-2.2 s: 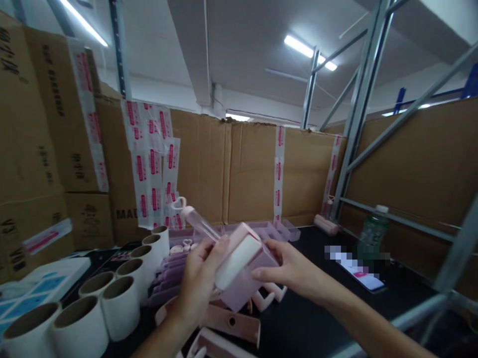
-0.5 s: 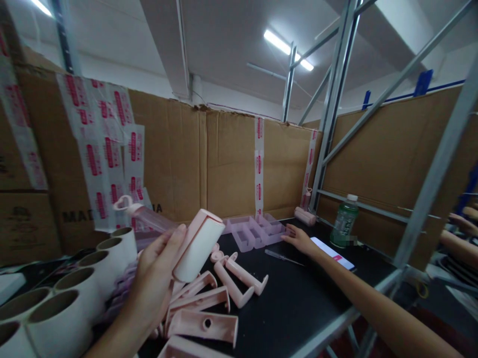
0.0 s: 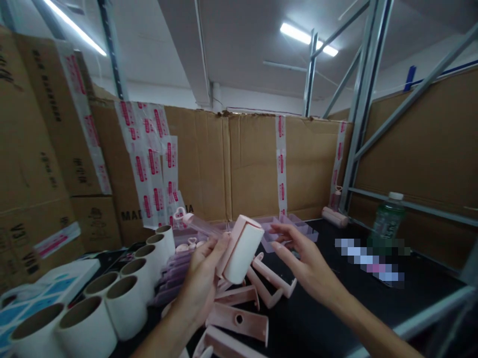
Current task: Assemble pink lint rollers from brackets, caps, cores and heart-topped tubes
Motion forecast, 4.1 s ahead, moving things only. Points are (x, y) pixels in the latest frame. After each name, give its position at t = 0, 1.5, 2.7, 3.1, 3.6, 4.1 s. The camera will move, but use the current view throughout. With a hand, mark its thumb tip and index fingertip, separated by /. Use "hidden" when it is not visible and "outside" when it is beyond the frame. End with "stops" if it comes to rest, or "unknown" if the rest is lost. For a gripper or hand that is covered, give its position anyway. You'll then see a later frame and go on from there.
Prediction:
pink bracket with heart-topped handle: (228, 249) (235, 260) (232, 264) (234, 261) (233, 264) (226, 267)
white lint roll: (243, 253) (250, 259) (245, 266) (247, 265) (244, 272) (239, 267)
clear pen-like tool: hidden (304, 258) (293, 239) (284, 270) (278, 299) (312, 274)
left hand: (233, 238)/(233, 241) (247, 261)/(229, 271) (248, 268)/(225, 286) (249, 265)/(227, 284) (237, 264)/(223, 283) (241, 256)/(220, 283)
right hand: (272, 246)/(269, 230) (307, 257)/(309, 254) (261, 235)/(256, 246) (250, 255)/(243, 260) (249, 270)/(236, 264) (276, 245)/(269, 252)

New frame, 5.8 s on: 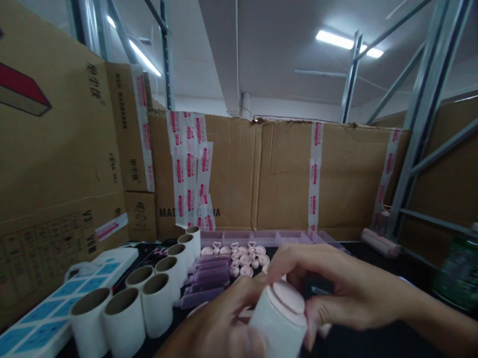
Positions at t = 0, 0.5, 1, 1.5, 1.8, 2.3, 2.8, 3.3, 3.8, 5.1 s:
pink bracket with heart-topped handle: (288, 301) (274, 264) (277, 270) (268, 265) (268, 265) (269, 264) hidden hidden hidden (269, 268)
white lint roll: hidden (262, 275) (264, 276) (258, 272) (258, 272) (258, 272) (268, 283) (268, 281) (265, 274) (254, 265)
right hand: (307, 339)/(271, 290) (284, 272)/(272, 268) (292, 284)/(274, 284) (288, 278)/(264, 269) (289, 282)/(270, 279) (282, 283)/(263, 280) (284, 287)/(260, 262) (288, 295)/(261, 275) (286, 284)/(267, 284) (257, 263)/(268, 254)

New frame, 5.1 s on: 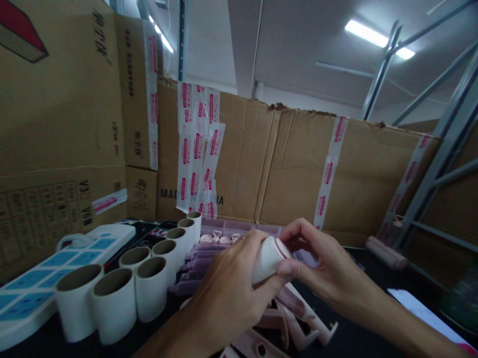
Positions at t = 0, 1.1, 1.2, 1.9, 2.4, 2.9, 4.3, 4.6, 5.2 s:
pink bracket with heart-topped handle: (286, 268) (297, 271) (294, 266) (264, 276) (293, 277) (374, 302) (353, 296) stops
white lint roll: (266, 262) (270, 273) (267, 270) (244, 241) (232, 246) (237, 246) (254, 262) (256, 266) (252, 262)
round pink end cap: hidden hidden hidden (245, 224) hidden hidden (271, 238) (273, 245) (272, 232)
left hand: (287, 268)/(278, 258) (288, 287)/(279, 271) (286, 283)/(276, 268) (274, 249)/(254, 238) (241, 220)/(238, 229) (233, 226)/(242, 224) (271, 241)/(263, 245) (271, 245)/(265, 249) (266, 237)/(261, 241)
right hand: (278, 262)/(285, 252) (275, 302)/(293, 261) (274, 294)/(291, 254) (261, 228)/(269, 241) (299, 221)/(300, 239) (370, 325)/(373, 329) (283, 244)/(268, 234) (284, 252)/(269, 241) (278, 230)/(264, 228)

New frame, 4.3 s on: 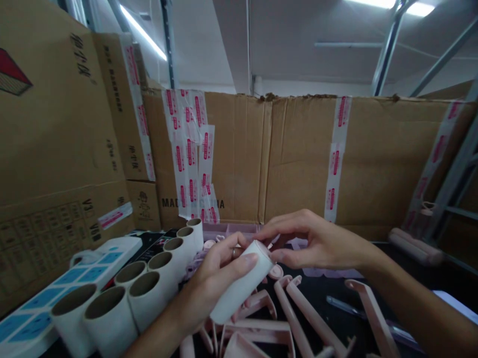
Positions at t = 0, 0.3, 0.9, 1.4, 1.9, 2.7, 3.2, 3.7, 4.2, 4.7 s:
white lint roll: (240, 281) (246, 285) (244, 277) (239, 267) (240, 266) (238, 264) (229, 247) (230, 248) (230, 249) hidden
round pink end cap: (262, 250) (267, 257) (267, 241) (288, 243) (286, 257) (279, 247) hidden hidden hidden (272, 246)
round pink end cap: hidden hidden hidden hidden hidden hidden (243, 255) (244, 253) (244, 255) (266, 218)
left hand: (258, 256)/(254, 259) (261, 259)/(259, 262) (258, 248)/(257, 250) (250, 238)/(247, 244) (251, 238)/(247, 243) (244, 236)/(245, 233) (215, 230)/(225, 232) (216, 233)/(224, 237) (216, 234)/(223, 239) unknown
right hand: (270, 260)/(253, 249) (276, 267)/(257, 255) (270, 240)/(255, 238) (280, 240)/(286, 241) (287, 251)/(289, 250) (285, 244)/(284, 244) (249, 270)/(247, 252) (251, 260)/(248, 254) (252, 261)/(247, 248) (269, 224)/(271, 221)

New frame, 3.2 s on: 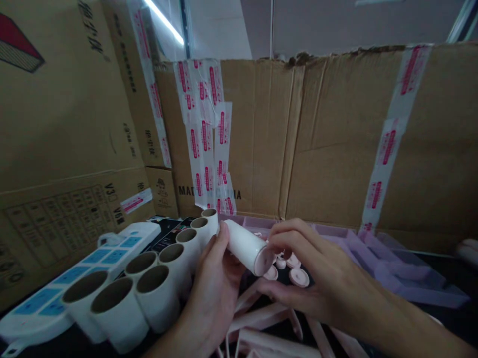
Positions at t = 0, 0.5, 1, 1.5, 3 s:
white lint roll: (245, 246) (247, 247) (247, 248) hidden (125, 344)
round pink end cap: (264, 261) (265, 258) (265, 261) (297, 215) (307, 255)
right hand: (272, 280)/(270, 260) (274, 268)/(272, 263) (276, 269)/(271, 253) (300, 222)/(302, 218) (313, 239)/(313, 241)

